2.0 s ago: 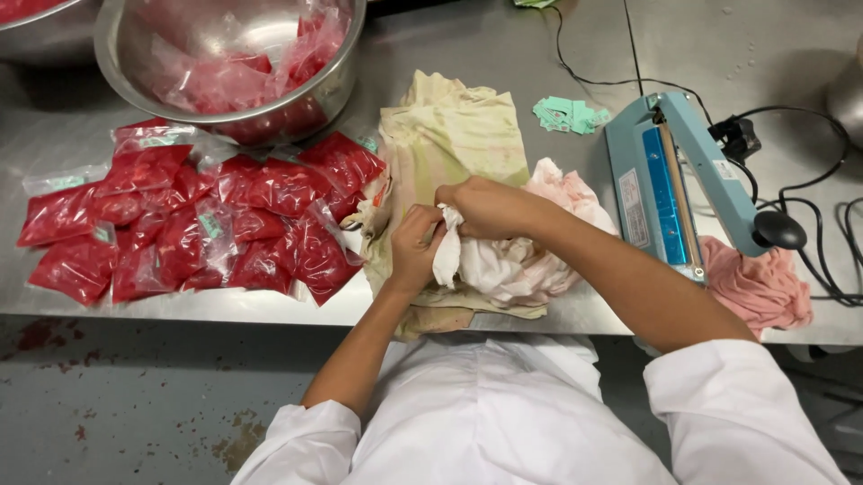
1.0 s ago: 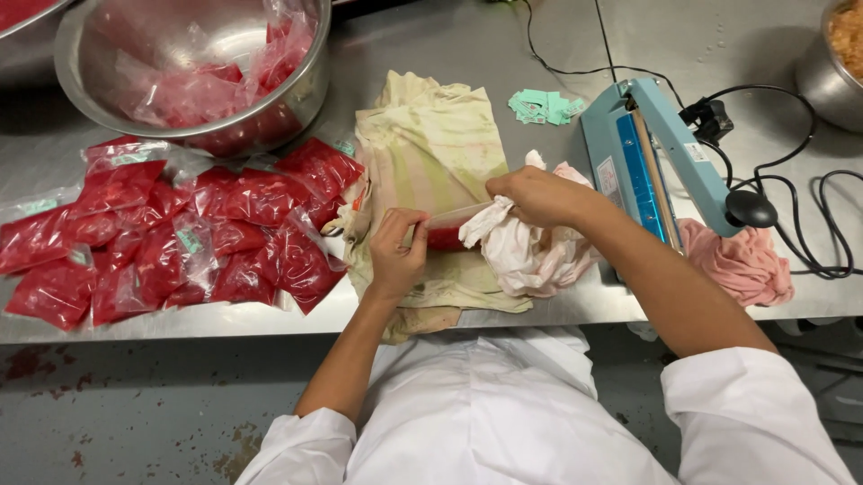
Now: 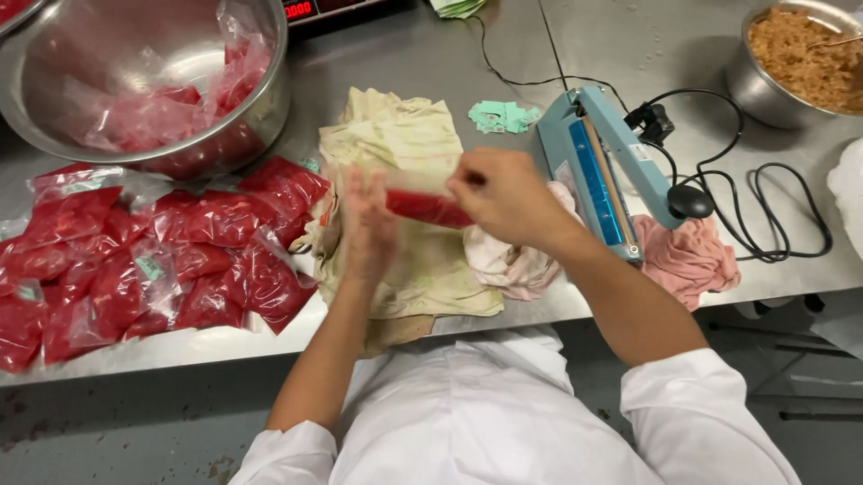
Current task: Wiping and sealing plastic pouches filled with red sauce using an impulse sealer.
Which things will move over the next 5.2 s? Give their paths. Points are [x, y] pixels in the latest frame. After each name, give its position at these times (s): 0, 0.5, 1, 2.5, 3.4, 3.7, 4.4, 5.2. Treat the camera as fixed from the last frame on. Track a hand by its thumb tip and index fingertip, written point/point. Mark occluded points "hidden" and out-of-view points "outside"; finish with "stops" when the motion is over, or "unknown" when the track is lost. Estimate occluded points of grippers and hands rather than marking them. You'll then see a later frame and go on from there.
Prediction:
red sauce pouch: [426, 205] [584, 274] [572, 187] [572, 190] [572, 186] [574, 185] [577, 167] [413, 243]
white cloth with pink stains: [516, 256] [516, 256] [516, 256] [516, 256] [516, 256] [516, 256] [516, 256] [500, 176]
left hand: [378, 202]/[379, 175] [557, 263]/[559, 252] [562, 191]/[545, 177] [568, 178]/[553, 170] [564, 178]/[554, 171] [565, 175]/[554, 165] [588, 149]/[563, 142] [421, 206]/[413, 176]
right hand: [451, 188]/[460, 196] [637, 261]/[639, 278] [630, 176]/[624, 177] [636, 224]/[640, 212] [640, 210]/[636, 205] [635, 215]/[634, 213] [668, 170]/[665, 160] [478, 183]/[489, 159]

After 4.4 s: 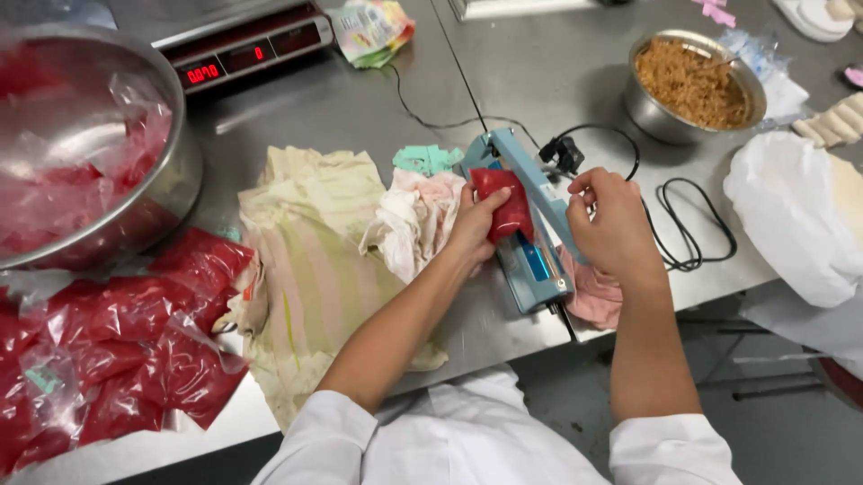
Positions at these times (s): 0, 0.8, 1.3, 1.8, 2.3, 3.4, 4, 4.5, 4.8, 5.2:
red sauce pouch: [502, 205] [345, 305] [331, 309] [331, 309] [331, 309] [335, 312] [338, 300] stops
white cloth with pink stains: [414, 220] [434, 219] [440, 262] [443, 283] [458, 279] [459, 255] [487, 264] [467, 290] [472, 284] [462, 272]
left hand: [509, 188]/[486, 180] [348, 267]/[337, 236] [445, 247]/[460, 239] [373, 380]/[374, 345] [371, 379]/[376, 347] [386, 367]/[385, 349] [383, 317]/[374, 320] [378, 330]/[376, 334] [365, 327]/[365, 336] [369, 328]/[368, 336]
right hand: [578, 209]/[575, 199] [409, 231]/[416, 207] [434, 290]/[435, 252] [375, 335]/[360, 317] [384, 320]/[375, 303] [384, 275]/[374, 262] [432, 296]/[425, 272] [410, 335]/[388, 321] [412, 325]/[396, 302] [392, 310]/[378, 286]

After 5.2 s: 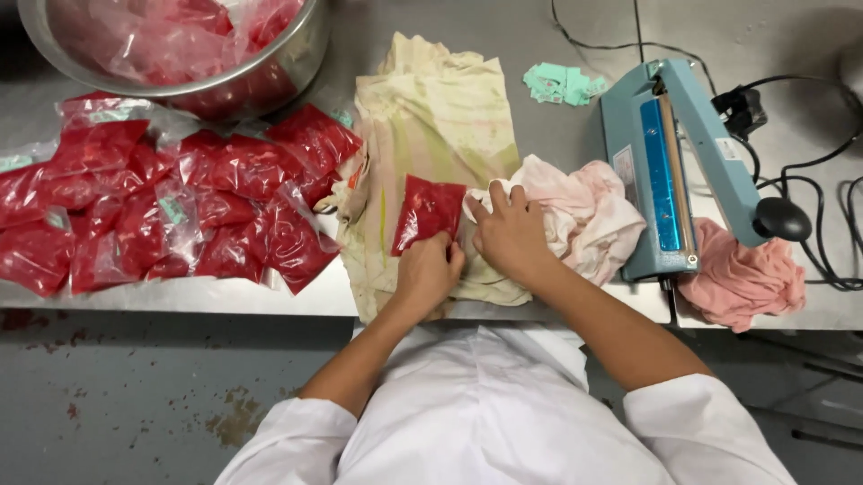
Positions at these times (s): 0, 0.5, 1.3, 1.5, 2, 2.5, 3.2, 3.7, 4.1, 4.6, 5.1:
red sauce pouch: [431, 214] [432, 218] [431, 217] [430, 216] [431, 207] [424, 215] [392, 199] stops
white cloth with pink stains: [566, 218] [572, 220] [573, 225] [577, 228] [565, 239] stops
small green paper label: hidden hidden hidden hidden hidden [559, 59] [561, 55] [489, 140] [425, 227] [428, 225] [426, 214]
left hand: [456, 248]/[451, 255] [453, 275]/[458, 259] [452, 284]/[456, 263] [474, 265]/[461, 250] [459, 246]/[465, 223] [402, 204]/[399, 205] [440, 241]/[428, 225] [422, 239]/[417, 233] [416, 231]/[419, 230] [412, 233]/[411, 234] [411, 226]/[408, 227]
right hand: [483, 236]/[474, 209] [491, 238]/[473, 211] [507, 249]/[479, 244] [527, 274]/[505, 268] [579, 79]/[575, 74] [575, 63]/[575, 68] [570, 68]/[572, 73] [515, 144]/[509, 132] [437, 231]/[435, 225] [434, 212]/[443, 192] [431, 209]/[438, 212]

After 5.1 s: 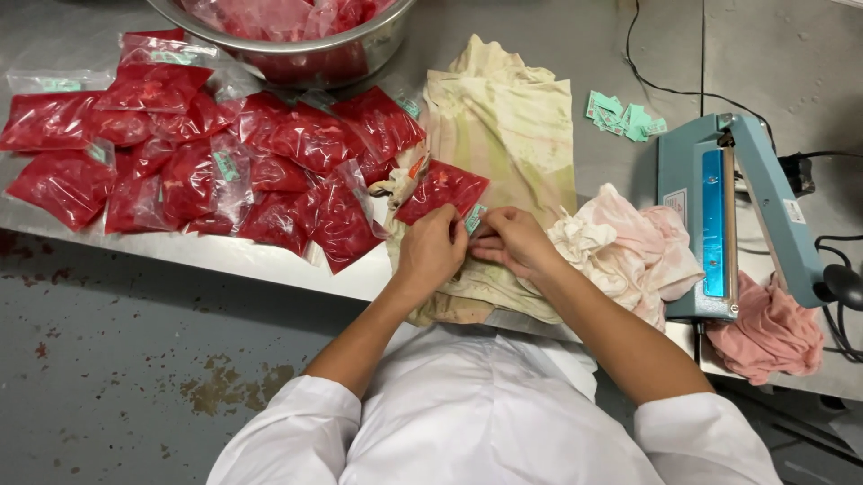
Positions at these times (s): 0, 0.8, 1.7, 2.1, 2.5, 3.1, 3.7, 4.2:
red sauce pouch: [445, 194] [457, 188] [683, 208] [685, 230] [684, 252] [688, 211] stops
blue impulse sealer with lever arm: [762, 206] [762, 206] [762, 206] [762, 206] [762, 206] [762, 206] [741, 202] [748, 201]
small green paper label: [475, 217] [476, 184] [718, 207] [716, 245] [710, 269] [720, 226] [714, 224] [716, 216]
left hand: [462, 227]/[457, 227] [442, 202]/[428, 171] [686, 209]/[673, 192] [681, 226]/[672, 206] [696, 256]/[690, 227] [686, 214]/[673, 193] stops
right hand: [479, 213]/[482, 216] [480, 198]/[482, 201] [824, 234]/[862, 210] outside [754, 284]/[747, 232] [833, 215]/[852, 194] [759, 281]/[765, 259] [764, 279]/[772, 258]

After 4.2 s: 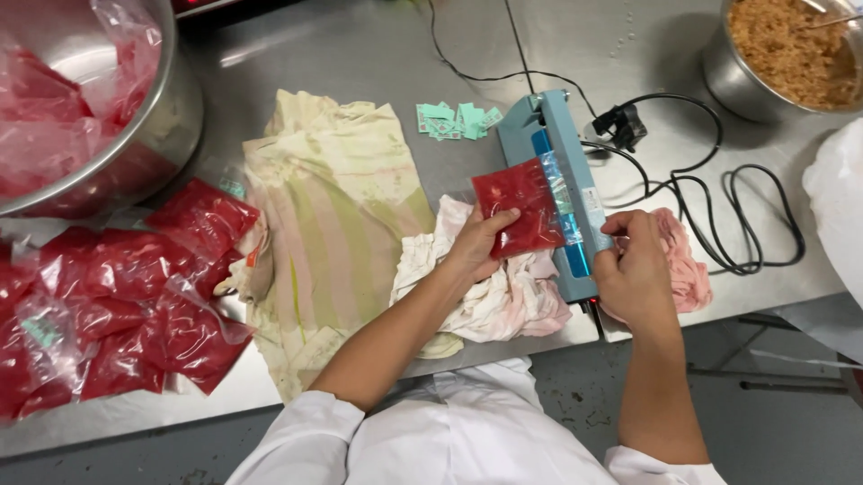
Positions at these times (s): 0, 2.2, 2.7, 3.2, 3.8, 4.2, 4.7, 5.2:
red sauce pouch: [520, 207] outside stops
red sauce pouch: hidden outside [42, 83] [39, 19] [336, 307] [341, 288] [354, 284] [352, 275]
blue impulse sealer with lever arm: [573, 182] [601, 179] stops
small green paper label: [561, 198] outside stops
left hand: [523, 210]/[509, 189] outside [21, 60]/[12, 41] outside [316, 282]/[312, 275] [281, 269]/[269, 250] [330, 257]/[322, 249] [302, 253]/[309, 253]

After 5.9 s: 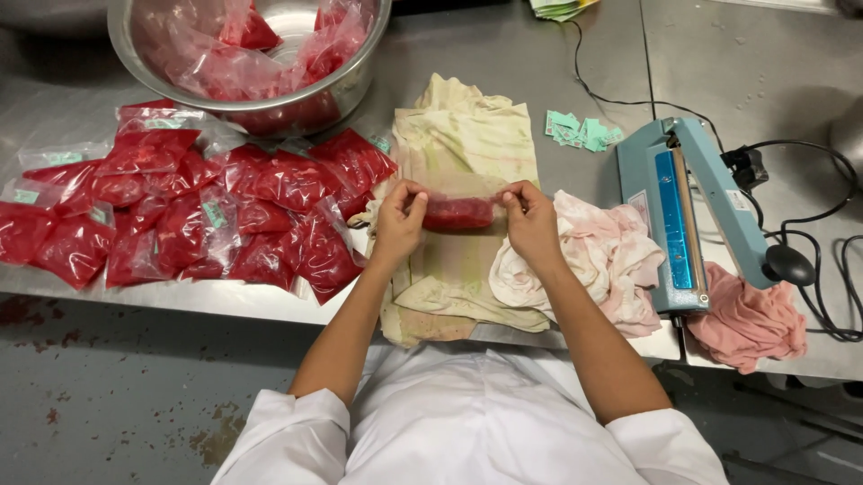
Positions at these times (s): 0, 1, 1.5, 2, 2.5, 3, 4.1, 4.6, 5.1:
red sauce pouch: [458, 212] [462, 241] [464, 239] [464, 242] [466, 243] hidden [444, 241] [444, 252] hidden
white cloth with pink stains: [591, 261] [591, 261] [591, 261] [561, 264] [570, 237] [484, 280] [521, 280] [536, 285] [519, 290]
left hand: [422, 193]/[426, 192] [424, 225]/[429, 230] [429, 220]/[433, 224] [427, 219]/[436, 223] [425, 218]/[430, 218] [417, 242]/[411, 227] [431, 232]/[434, 235] [432, 230]/[431, 232] [419, 231]/[422, 238]
right hand: [508, 193]/[500, 193] [718, 151]/[739, 146] [499, 217]/[502, 204] [570, 209]/[563, 201] [576, 242]/[563, 235] [417, 267]/[410, 203] [483, 237]/[485, 228] [506, 261]/[502, 187] [461, 242]/[460, 227]

